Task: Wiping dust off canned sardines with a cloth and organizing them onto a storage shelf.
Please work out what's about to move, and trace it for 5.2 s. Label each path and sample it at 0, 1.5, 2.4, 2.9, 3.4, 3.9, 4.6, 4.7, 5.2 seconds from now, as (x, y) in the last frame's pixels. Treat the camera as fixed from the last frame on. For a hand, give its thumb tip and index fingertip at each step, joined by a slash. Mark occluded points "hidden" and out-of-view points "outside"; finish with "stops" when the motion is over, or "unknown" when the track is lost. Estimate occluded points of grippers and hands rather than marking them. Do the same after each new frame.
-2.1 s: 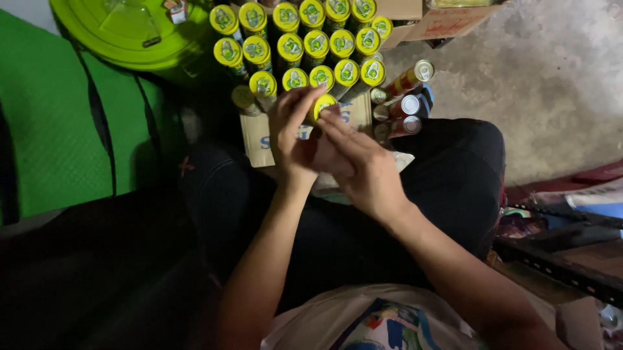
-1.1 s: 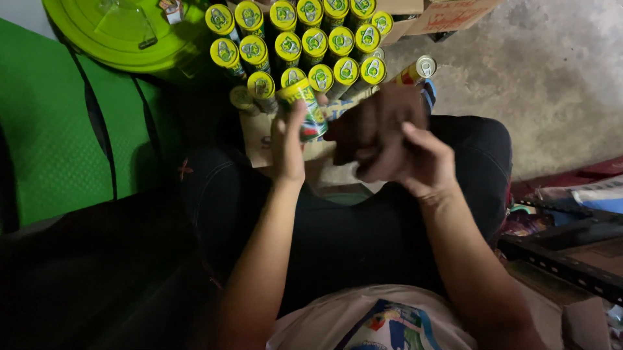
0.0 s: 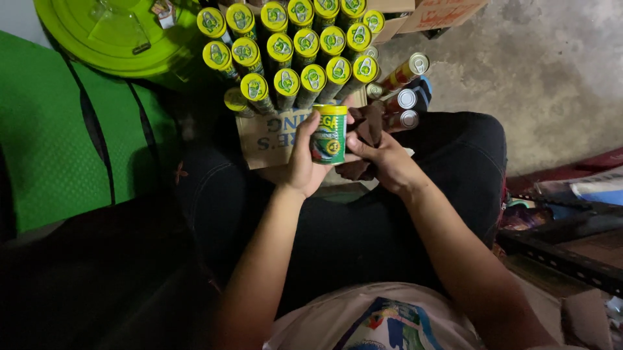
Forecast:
brown cloth: (364, 141) (383, 121) hidden (356, 103) (328, 123) (320, 118) (310, 123) (294, 139) (299, 143)
green sardine can with yellow lid: (329, 134) (338, 111) hidden hidden hidden hidden hidden hidden hidden
green sardine can with yellow lid: (238, 102) (238, 102) hidden hidden (227, 104) (192, 72) (307, 98) (291, 100) (297, 114)
left hand: (312, 114)/(343, 114) (338, 116)/(332, 89) unknown
right hand: (354, 138)/(344, 126) (376, 114)/(369, 102) unknown

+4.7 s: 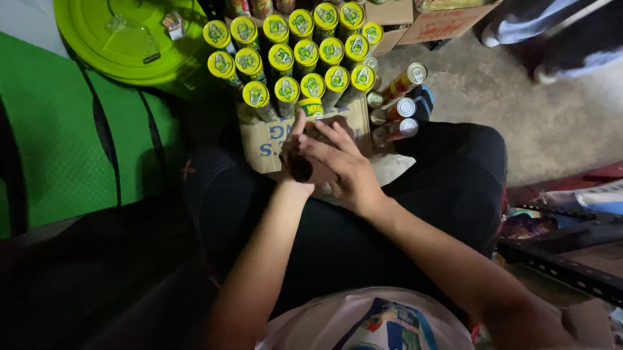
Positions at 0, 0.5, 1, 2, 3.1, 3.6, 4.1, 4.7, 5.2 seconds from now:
brown cloth: (313, 157) (318, 161) (329, 143) (363, 115) (322, 169) (321, 172) (330, 159) (350, 121) (349, 130)
green sardine can with yellow lid: (311, 119) (315, 131) (312, 130) (336, 143) (314, 132) (317, 136) (321, 136) (327, 150) (324, 146)
left hand: (299, 114)/(332, 113) (298, 123)/(324, 119) (298, 126)/(323, 124) (319, 125)/(336, 120) (296, 120)/(326, 127) (296, 121)/(329, 130) (305, 123)/(332, 123) (307, 123)/(330, 118) (307, 115)/(335, 114)
right hand: (329, 172)/(306, 151) (339, 174)/(311, 153) (343, 156)/(330, 145) (365, 132)/(368, 109) (339, 182)/(322, 161) (339, 180)/(334, 170) (345, 173)/(342, 159) (355, 141)/(356, 119) (354, 151)/(349, 135)

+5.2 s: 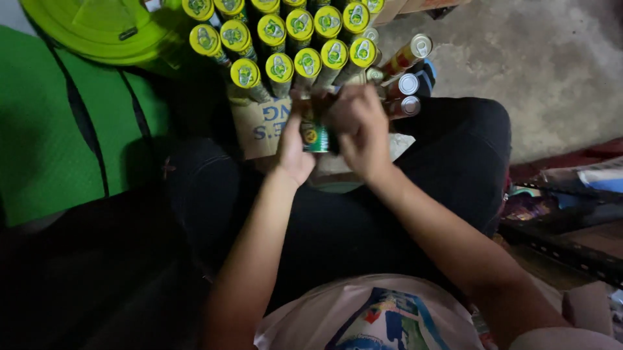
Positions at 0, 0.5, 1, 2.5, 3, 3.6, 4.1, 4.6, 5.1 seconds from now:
brown cloth: (339, 112) (324, 139) (372, 99) (347, 112) (339, 124) (349, 113) (329, 127) (343, 111) (349, 149)
green sardine can with yellow lid: (314, 129) (315, 115) (309, 108) (304, 103) (303, 107) (306, 107) (305, 107) (299, 104) (308, 99)
left hand: (294, 98)/(324, 95) (292, 93)/(325, 90) (286, 95)/(312, 87) (295, 99)/(309, 89) (307, 103)/(315, 100) (308, 106)/(311, 98) (303, 105)/(321, 110) (298, 109)/(306, 98) (310, 111)/(304, 78)
right hand: (345, 134)/(338, 117) (335, 153)/(329, 142) (367, 94)/(376, 73) (344, 121)/(340, 104) (342, 130)/(343, 124) (345, 119)/(347, 108) (340, 145)/(314, 126) (335, 107)/(347, 107) (340, 110)/(332, 106)

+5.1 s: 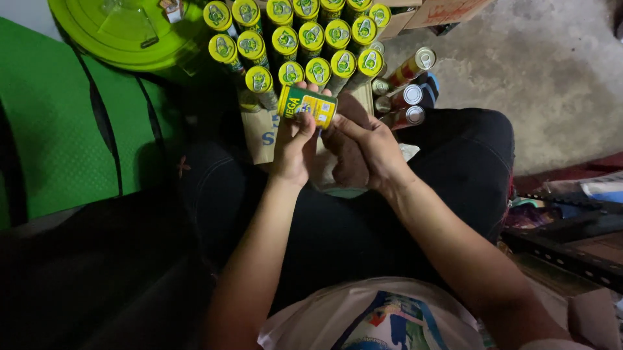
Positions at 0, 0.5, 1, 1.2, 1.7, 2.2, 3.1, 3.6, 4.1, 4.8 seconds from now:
brown cloth: (349, 156) (358, 132) (356, 131) (340, 146) (397, 121) (389, 122) (342, 136) (329, 151) (347, 139) (380, 125)
green sardine can with yellow lid: (308, 107) (318, 111) (313, 110) (312, 107) (303, 109) (324, 117) (326, 126) (332, 128) (334, 120) (317, 108)
left hand: (309, 119)/(303, 86) (319, 121)/(311, 90) (311, 117)/(314, 90) (301, 112)/(322, 96) (325, 121)/(305, 85) (330, 126)/(329, 93) (333, 142)/(336, 104) (338, 136)/(338, 107) (325, 135)/(339, 101) (333, 120)/(315, 82)
right hand: (339, 117)/(331, 113) (344, 121)/(352, 117) (343, 128)/(353, 125) (325, 148)/(333, 135) (402, 111)/(389, 93) (386, 116)/(381, 94) (361, 142)/(335, 122) (340, 159)/(328, 131) (349, 147)/(361, 133) (388, 94)/(369, 93)

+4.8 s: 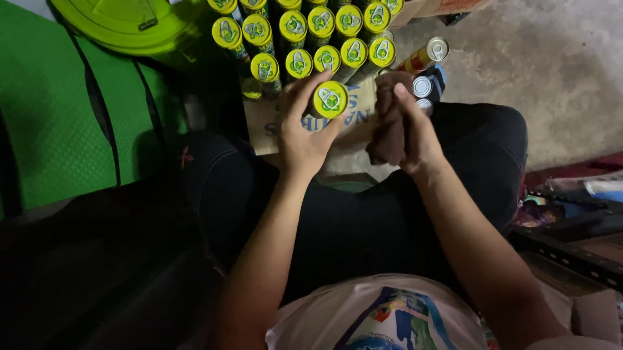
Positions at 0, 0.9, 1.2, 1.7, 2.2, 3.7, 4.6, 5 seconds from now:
brown cloth: (389, 122) (373, 129) (373, 130) (376, 131) (375, 131) hidden (285, 113) (292, 137)
green sardine can with yellow lid: (328, 101) (318, 105) (334, 103) (344, 103) (343, 103) hidden hidden hidden
green sardine can with yellow lid: (252, 89) (252, 89) (252, 89) (252, 89) (252, 89) (252, 89) (252, 89) (226, 96)
left hand: (344, 115)/(328, 74) (293, 95)/(317, 85) (312, 99)/(323, 87) (331, 107)/(336, 89) (332, 120)/(316, 98) unknown
right hand: (401, 90)/(380, 88) (359, 117)/(360, 101) (357, 119)/(358, 106) (360, 114)/(361, 101) (358, 118)/(360, 114) unknown

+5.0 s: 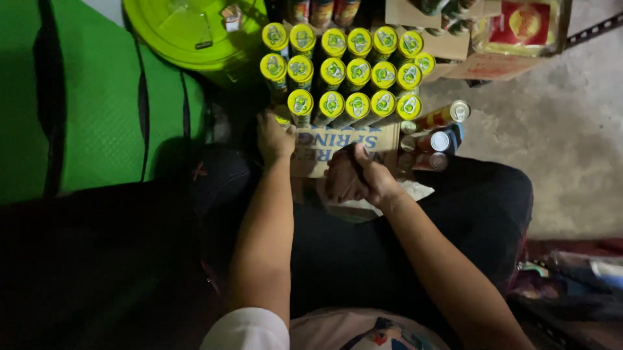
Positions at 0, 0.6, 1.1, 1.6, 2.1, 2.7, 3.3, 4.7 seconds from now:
brown cloth: (346, 175) (343, 167) (430, 176) (408, 182) (381, 194) (421, 165) (401, 171) (388, 183)
green sardine can with yellow lid: (282, 117) (261, 102) (365, 166) (378, 154) (361, 151) (374, 166) (372, 148) (369, 144)
left hand: (293, 126)/(273, 112) (249, 98)/(235, 91) (374, 144)/(389, 140) (383, 150)/(400, 144) (372, 154)/(388, 151) (370, 154)/(386, 151) (369, 146)/(386, 144) (371, 137)/(396, 143)
right hand: (359, 145)/(338, 155) (352, 153)/(339, 156) (457, 162)/(438, 151) (403, 197)/(406, 170) (398, 207)/(386, 179) (412, 189)/(404, 171) (404, 188)/(409, 177) (408, 202)/(395, 172)

